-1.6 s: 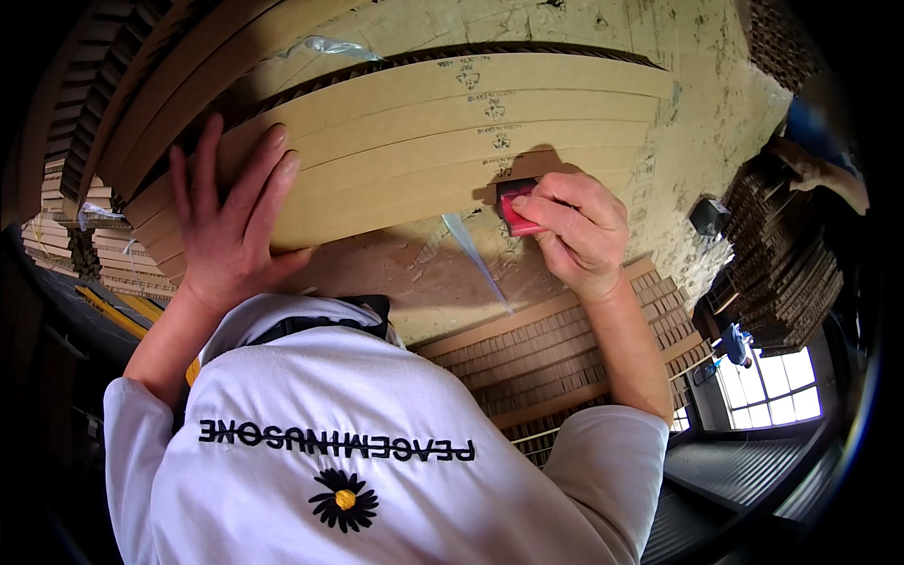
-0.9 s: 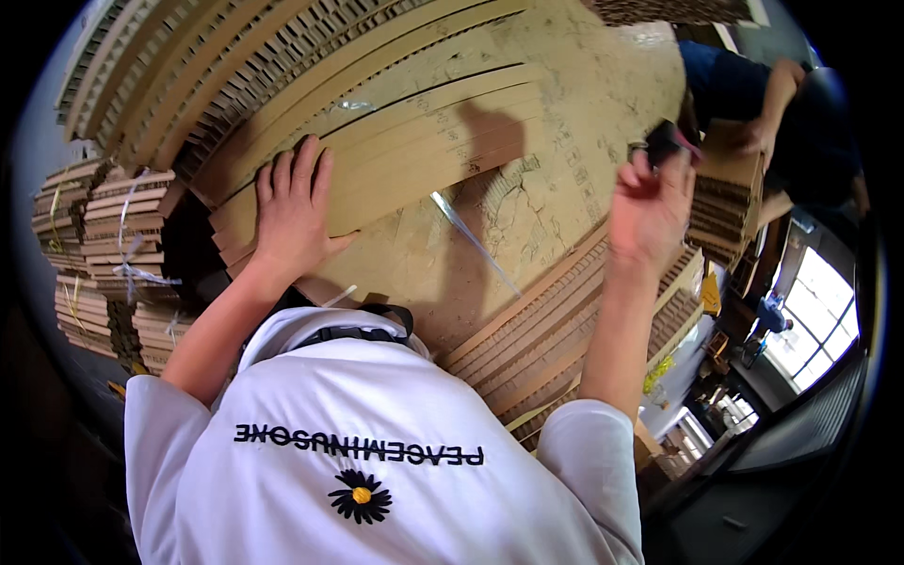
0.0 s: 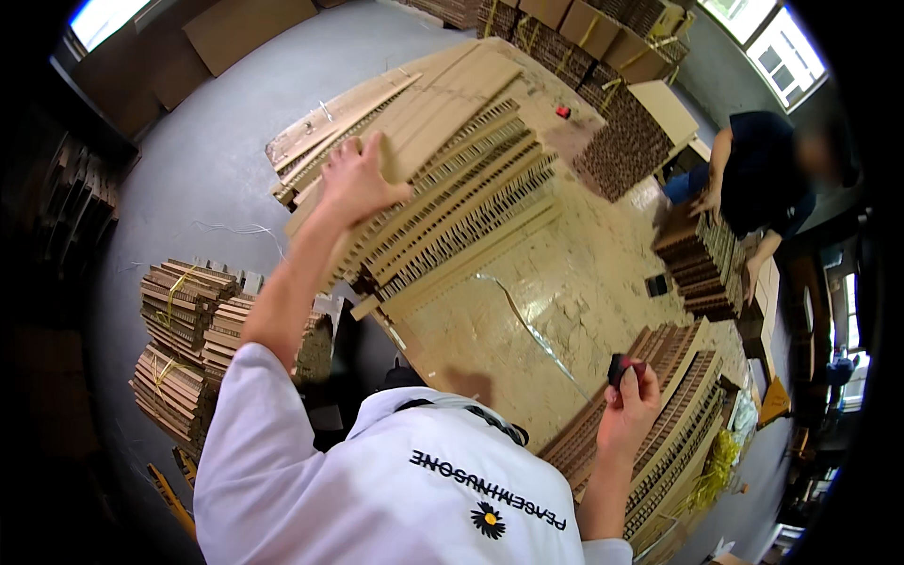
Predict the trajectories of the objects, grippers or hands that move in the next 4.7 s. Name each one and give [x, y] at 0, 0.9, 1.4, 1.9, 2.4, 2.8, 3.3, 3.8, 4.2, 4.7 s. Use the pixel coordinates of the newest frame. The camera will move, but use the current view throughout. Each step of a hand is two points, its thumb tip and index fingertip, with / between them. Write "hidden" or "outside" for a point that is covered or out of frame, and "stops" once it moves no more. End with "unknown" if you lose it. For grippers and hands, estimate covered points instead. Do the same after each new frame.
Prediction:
red and black hand stamp: [624, 371] [602, 417] [646, 521] [643, 485] [630, 456] [592, 404] [562, 365] [579, 376] [571, 365] [560, 375]
bunch of printed cardboard strips: [410, 130] [344, 137] [365, 121] [389, 139] stops
bunch of honeycomb cardboard strips: [600, 410] [600, 410] [600, 410] [600, 410] [631, 417] [581, 377] [542, 339] [543, 342] [553, 346] [553, 346]
long honeycomb cardboard strip: hidden hidden hidden hidden hidden [574, 367] [537, 287] [506, 295] [505, 286] [492, 285]
long honeycomb cardboard strip: hidden hidden hidden hidden hidden hidden hidden [523, 351] [535, 322] [504, 300]
left hand: [406, 195]/[377, 137] [333, 117]/[334, 119] [380, 81]/[373, 72] [596, 428]/[585, 398] [610, 422]/[594, 410] [570, 376]/[566, 365] [506, 325]/[503, 300] [486, 317]/[489, 285] [503, 361]/[504, 338] [459, 306]/[470, 282]
right hand: [628, 371]/[632, 364] [612, 418]/[615, 412] [648, 524]/[656, 515] [646, 487]/[658, 477] [632, 458]/[647, 445] [596, 406]/[604, 395] [565, 362]/[574, 354] [585, 376]/[587, 370] [576, 361]/[578, 356] [564, 374]/[566, 367]

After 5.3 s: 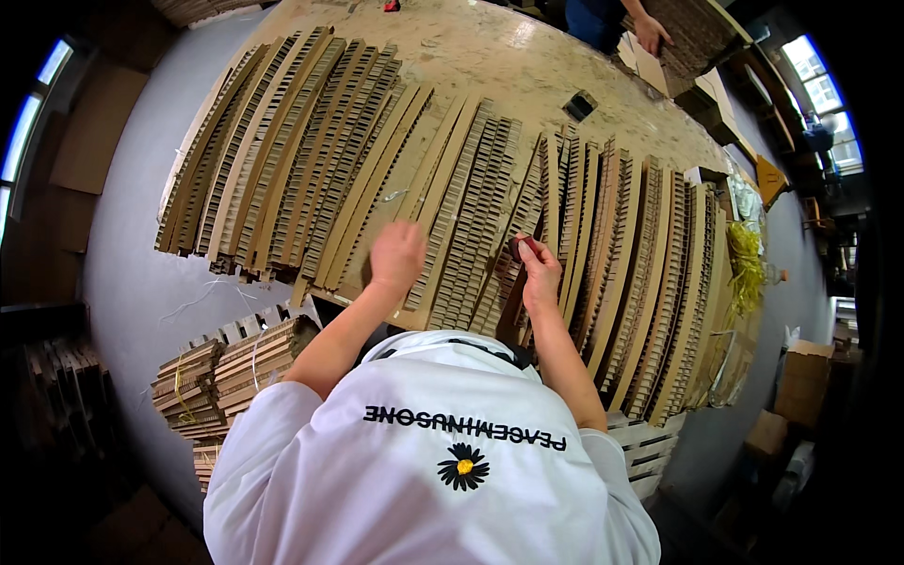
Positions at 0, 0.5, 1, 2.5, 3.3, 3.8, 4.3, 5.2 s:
long honeycomb cardboard strip: hidden hidden hidden [493, 201] [486, 228] [468, 221] [470, 208] [461, 201]
left hand: [422, 244]/[417, 231] [441, 258]/[444, 246] [452, 267]/[440, 259] [485, 271]/[467, 251] [478, 272]/[469, 256] [469, 264]/[465, 246] [474, 260]/[480, 239] [475, 251]/[464, 224]

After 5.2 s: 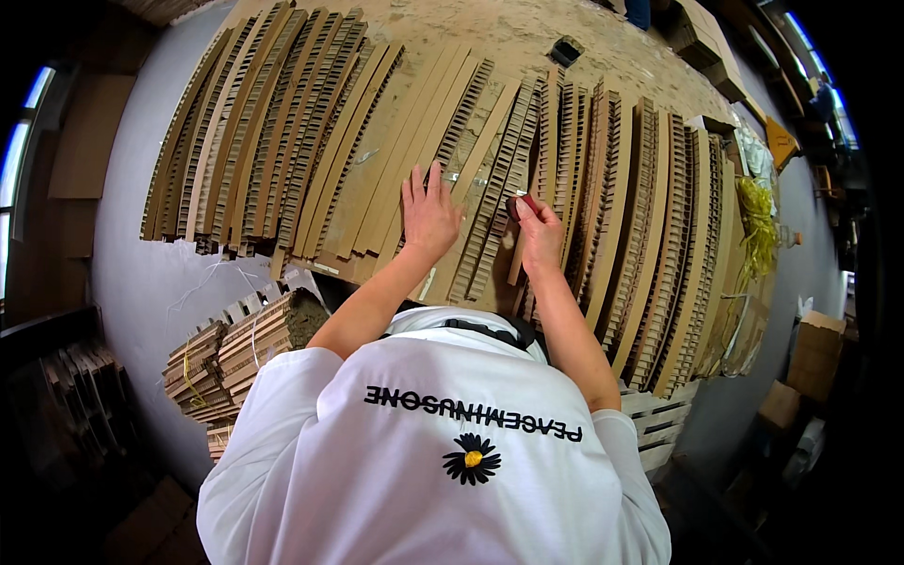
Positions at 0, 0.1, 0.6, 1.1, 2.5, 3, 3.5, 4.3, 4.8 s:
red and black hand stamp: [520, 208] [520, 208] [522, 209] [522, 207] [515, 196] [535, 193] [525, 194] [543, 197] [567, 191]
long honeycomb cardboard strip: [441, 158] [442, 159] [437, 162] [427, 173] [440, 167] [440, 167] [440, 167] hidden hidden
long honeycomb cardboard strip: [494, 184] [494, 184] [494, 184] [494, 184] [469, 175] [485, 197] [478, 201] [464, 168] [457, 171]
left hand: [460, 210]/[446, 182] [463, 216]/[454, 194] [428, 206]/[421, 201] [414, 205]/[406, 202] [448, 241]/[443, 217] [474, 253]/[473, 229] [457, 258]/[455, 235] [467, 219]/[463, 203] [535, 231]/[518, 209]
right hand: [519, 201]/[520, 199] [521, 202]/[521, 200] [520, 203]/[521, 199] [521, 201]/[521, 200] [515, 191]/[517, 190] [539, 188]/[541, 186] [524, 188]/[525, 187] [546, 191]/[546, 189] [574, 187]/[574, 187]

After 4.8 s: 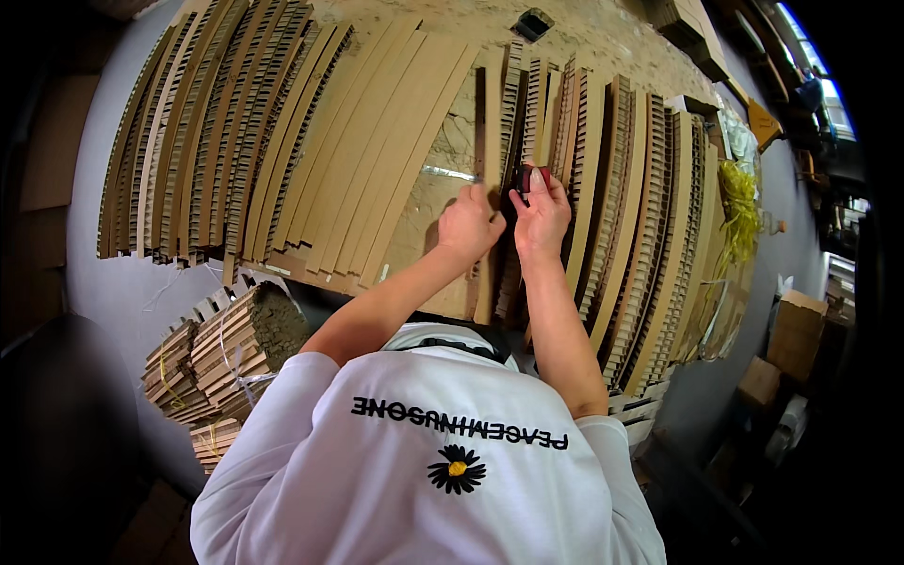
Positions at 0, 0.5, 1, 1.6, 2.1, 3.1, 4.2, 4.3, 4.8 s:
red and black hand stamp: [531, 178] [522, 183] [523, 177] [541, 182] [536, 181] [530, 183] [550, 177] stops
long honeycomb cardboard strip: [492, 177] [426, 167] [417, 170] [417, 170] [417, 170] hidden hidden hidden hidden
long honeycomb cardboard strip: hidden [496, 170] [504, 169] [441, 204] [441, 204] [441, 204] hidden hidden hidden
long honeycomb cardboard strip: hidden hidden hidden [508, 199] [482, 194] [439, 188] [439, 188] [439, 188] hidden
long honeycomb cardboard strip: hidden hidden hidden hidden hidden [518, 215] [464, 217] stops
long honeycomb cardboard strip: hidden hidden hidden hidden hidden hidden [529, 197] [531, 195] [477, 198]
left hand: [497, 219]/[478, 196] [434, 192]/[431, 172] [486, 227]/[477, 207] [507, 244]/[489, 221] [481, 236]/[472, 212] [497, 253]/[494, 235] [523, 254]/[510, 242] [527, 252]/[515, 245] [472, 254]/[468, 253]
right hand: [538, 173]/[538, 173] [524, 175]/[525, 172] [526, 171]/[526, 168] [547, 176]/[548, 175] [541, 176]/[545, 173] [532, 175]/[535, 174] [561, 174]/[557, 170] [562, 174]/[560, 171] [555, 173]/[556, 170]

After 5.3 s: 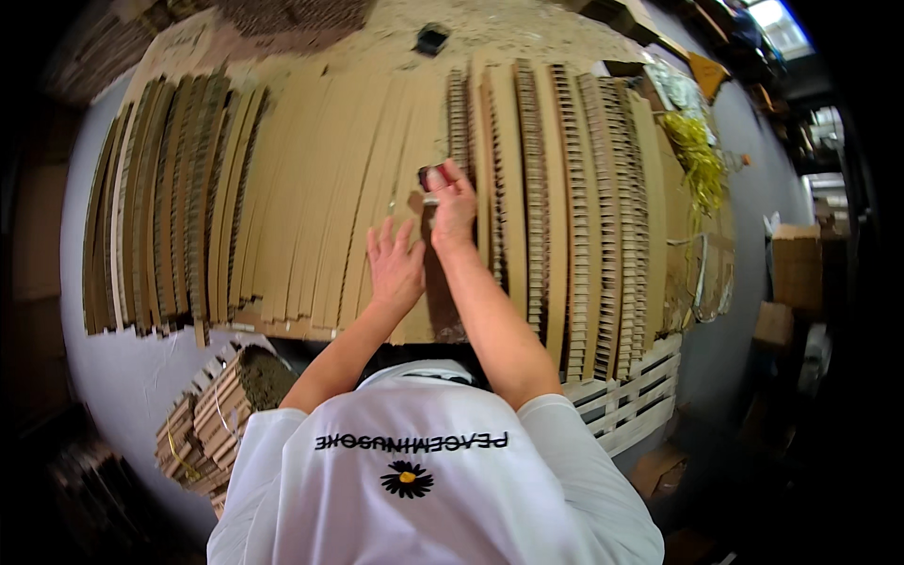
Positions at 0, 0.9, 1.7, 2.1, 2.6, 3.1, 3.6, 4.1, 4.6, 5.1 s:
red and black hand stamp: [432, 178] [458, 180] [436, 182] [317, 52] [442, 22] [439, 48] [463, 21] [285, 142] [269, 147] [271, 150]
long honeycomb cardboard strip: [410, 205] [411, 218] [437, 207] [437, 207] [437, 207] [437, 207] [437, 207] hidden hidden hidden
left hand: [414, 262]/[418, 244] [411, 248]/[409, 224] [280, 224]/[255, 212] [284, 228]/[257, 214] [280, 236]/[257, 221] [274, 239]/[251, 223] [284, 227]/[259, 215] [289, 236]/[258, 228] [293, 242]/[261, 232] [293, 246]/[260, 234]
right hand: [431, 173]/[444, 160] [459, 175]/[465, 165] [426, 173]/[433, 165] [311, 47]/[317, 47] [421, 19]/[428, 15] [440, 45]/[447, 41] [456, 19]/[457, 21] [289, 130]/[284, 129] [272, 153]/[266, 144] [271, 154]/[270, 147]

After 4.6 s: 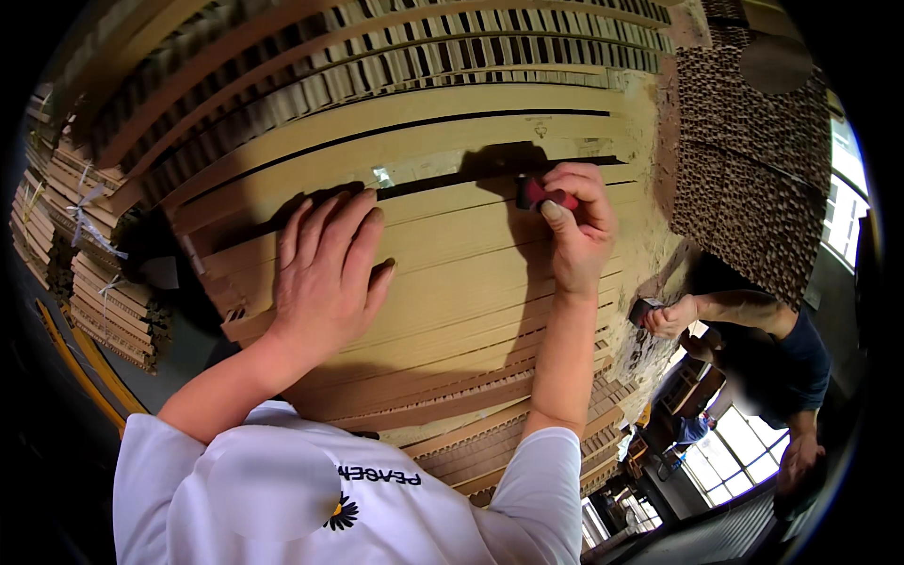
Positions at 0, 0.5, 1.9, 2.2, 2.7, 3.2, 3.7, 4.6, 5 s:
red and black hand stamp: [544, 195] [540, 205] [528, 202] [526, 199] [617, 211] [537, 217] [535, 219] [548, 213] [549, 240]
long honeycomb cardboard strip: [417, 205] [417, 205] [417, 205] [417, 205] [446, 194] [266, 22] [415, 149] [410, 130] hidden
long honeycomb cardboard strip: [424, 234] [424, 234] [424, 234] [424, 234] [424, 234] [424, 234] [424, 234] [441, 226] [495, 116]
left hand: [375, 269]/[376, 215] [371, 281]/[371, 220] [375, 278]/[366, 225] [366, 271]/[363, 219] [374, 228]/[373, 212] unknown
right hand: [534, 203]/[550, 187] [535, 211]/[544, 195] [523, 209]/[530, 190] [520, 204]/[526, 189] [617, 228]/[622, 204] [535, 226]/[541, 210] [530, 229]/[536, 211] [545, 224]/[554, 208] [547, 252]/[552, 234]

